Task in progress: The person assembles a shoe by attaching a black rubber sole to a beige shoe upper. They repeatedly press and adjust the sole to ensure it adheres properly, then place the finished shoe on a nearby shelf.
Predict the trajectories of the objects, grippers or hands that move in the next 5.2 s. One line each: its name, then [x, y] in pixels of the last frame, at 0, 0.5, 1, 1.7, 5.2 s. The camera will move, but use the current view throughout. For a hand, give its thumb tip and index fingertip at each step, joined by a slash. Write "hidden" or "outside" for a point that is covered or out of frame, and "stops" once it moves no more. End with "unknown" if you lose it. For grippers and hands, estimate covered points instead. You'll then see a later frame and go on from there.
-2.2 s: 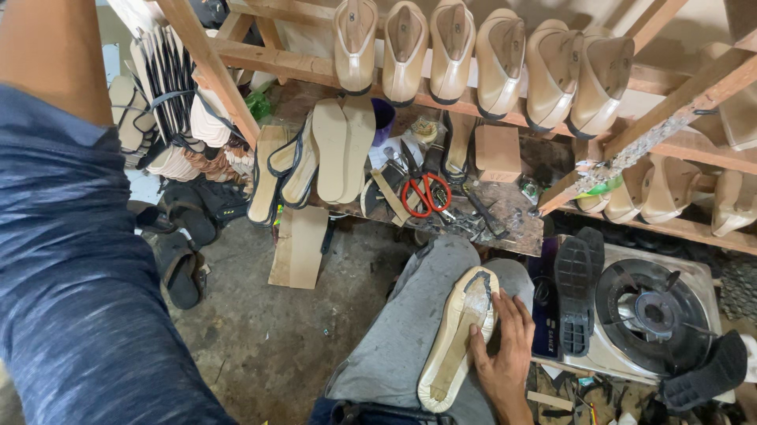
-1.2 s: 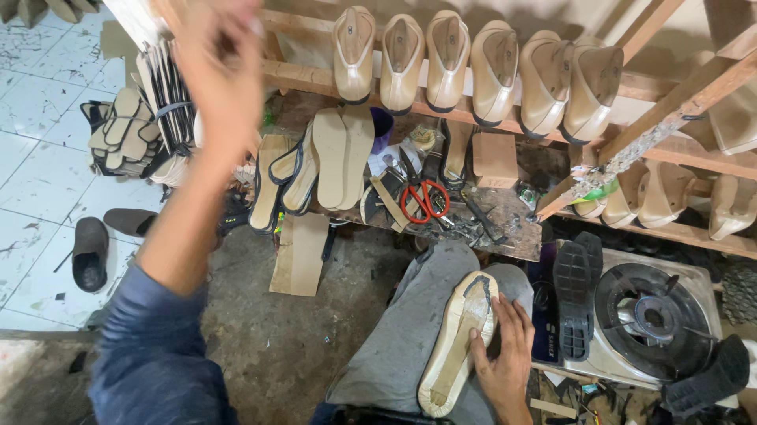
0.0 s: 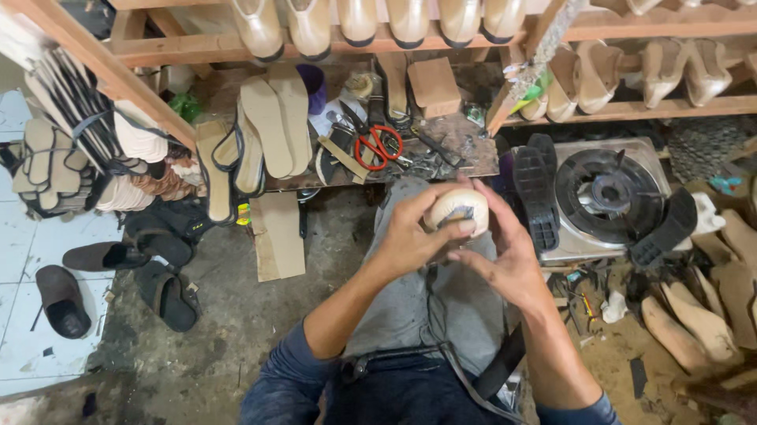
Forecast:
beige shoe upper on a last: [454, 220] [461, 203] [455, 199] [451, 197] [435, 257]
left hand: [465, 230]/[463, 190] [475, 210]/[472, 171] [452, 180]/[462, 166] [459, 184]/[458, 167] outside
right hand: [453, 252]/[480, 182] [456, 227]/[479, 162] [476, 189]/[462, 152] [467, 186]/[458, 160] [440, 214]/[452, 186]

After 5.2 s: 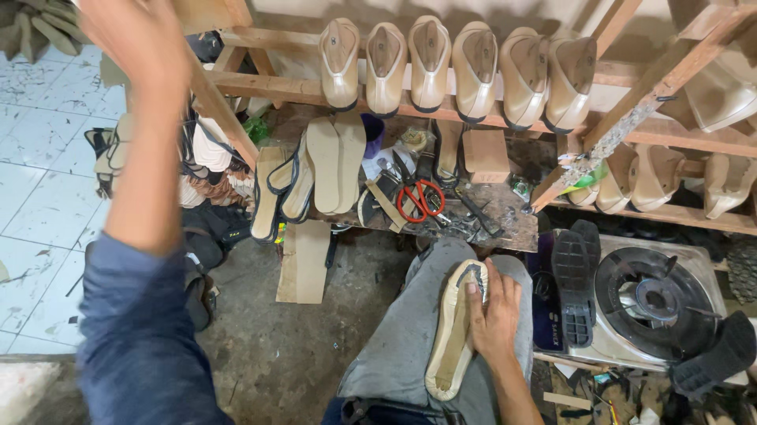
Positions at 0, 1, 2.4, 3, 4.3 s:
beige shoe upper on a last: [457, 329] [483, 297] [503, 305] [715, 337] [711, 322]
left hand: [186, 37]/[176, 10] [484, 296]/[495, 274] [481, 233]/[510, 232] [450, 286]/[461, 276] [428, 284]/[438, 277]
right hand: [470, 286]/[488, 261] [481, 309]/[508, 258] [506, 357]/[479, 336] [682, 384]/[668, 353] [732, 345]/outside

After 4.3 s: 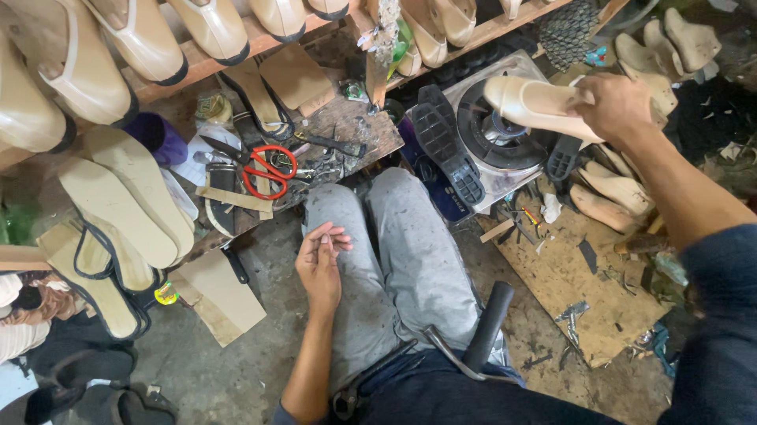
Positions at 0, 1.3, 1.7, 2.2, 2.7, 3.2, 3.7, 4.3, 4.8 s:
beige shoe upper on a last: [546, 106] [382, 208] [339, 215] [366, 284] [367, 291] [324, 255] [302, 248] [301, 249] [292, 250]
black rubber sole: [447, 152] [447, 152] [447, 152] [447, 152] [447, 152] [437, 133] [482, 99] [526, 87] [534, 88]
left hand: [324, 238]/[329, 224] [382, 206]/[346, 156] [351, 226]/[311, 179] [396, 324]/[393, 307] [386, 335]/[387, 313] [333, 258]/[307, 225] [311, 243]/[283, 209] [305, 245]/[277, 212] [297, 245]/[263, 213]
right hand: [567, 115]/[577, 88] [409, 220]/[391, 200] [358, 210]/[349, 174] [409, 298]/[396, 283] [422, 313]/[408, 290] [442, 158]/[442, 138] [505, 103]/[489, 86] [559, 71]/[507, 74] [568, 59]/[516, 53]

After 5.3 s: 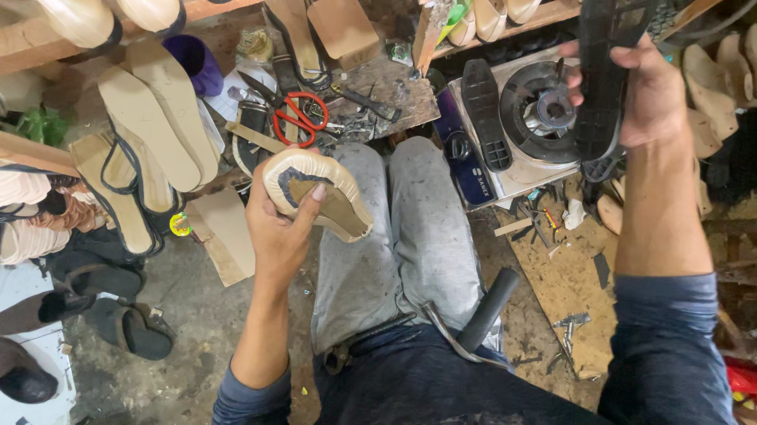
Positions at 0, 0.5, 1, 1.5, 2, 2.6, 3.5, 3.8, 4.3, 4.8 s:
beige shoe upper on a last: [317, 194] [319, 194] [322, 193] [323, 191] [326, 192] [329, 194] [323, 197] [328, 187] [342, 177] [333, 177]
black rubber sole: [607, 77] [604, 55] [569, 19] [647, 83] [587, 0] [641, 93] [600, 63] [596, 116] [465, 69] [483, 87]
left hand: [323, 188]/[297, 153] [326, 189]/[301, 155] [328, 190]/[303, 154] [329, 186]/[306, 150] [331, 189]/[308, 152] [336, 191]/[315, 153] [329, 197]/[304, 160] [326, 175]/[307, 140] [341, 160]/[326, 126] [332, 158]/[315, 127]
right hand: [621, 60]/[601, 39] [602, 84]/[640, 34] [560, 59]/[584, 17] [637, 113]/[671, 66] [561, 22]/outside [633, 119]/[656, 83] [585, 80]/[618, 49] [585, 113]/[608, 85] [482, 75]/[486, 52] [501, 55]/[460, 20]

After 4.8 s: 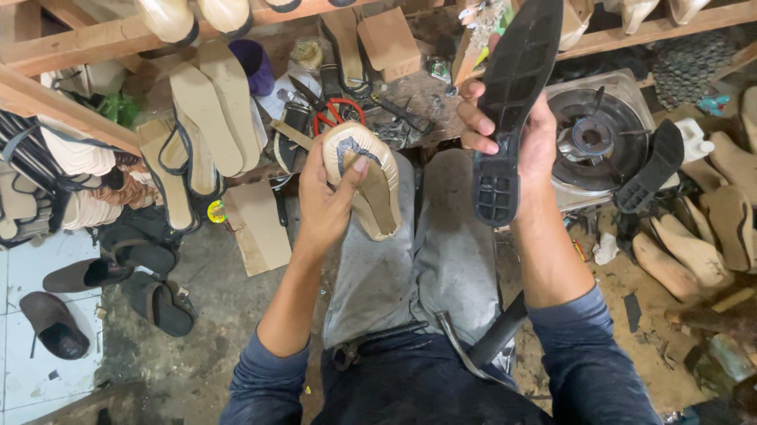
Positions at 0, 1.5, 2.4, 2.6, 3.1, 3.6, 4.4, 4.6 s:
beige shoe upper on a last: [362, 179] [355, 174] [362, 173] [362, 173] [361, 176] [358, 183] [344, 182] [327, 183]
black rubber sole: [512, 106] [406, 196] [385, 202] [385, 202] [382, 204] [375, 213] [359, 212] [340, 207]
left hand: [363, 161]/[351, 132] [328, 142]/[351, 114] [374, 169]/[362, 131] [372, 168]/[363, 133] [367, 169]/[363, 140] [355, 179]/[359, 152] [338, 169]/[344, 149] [306, 161]/[317, 144]
right hand: [533, 78]/[497, 44] [417, 186]/[414, 177] [399, 195]/[398, 186] [399, 195]/[399, 187] [395, 199]/[395, 192] [386, 210]/[389, 210] [366, 209]/[369, 206] [352, 219]/[354, 217]

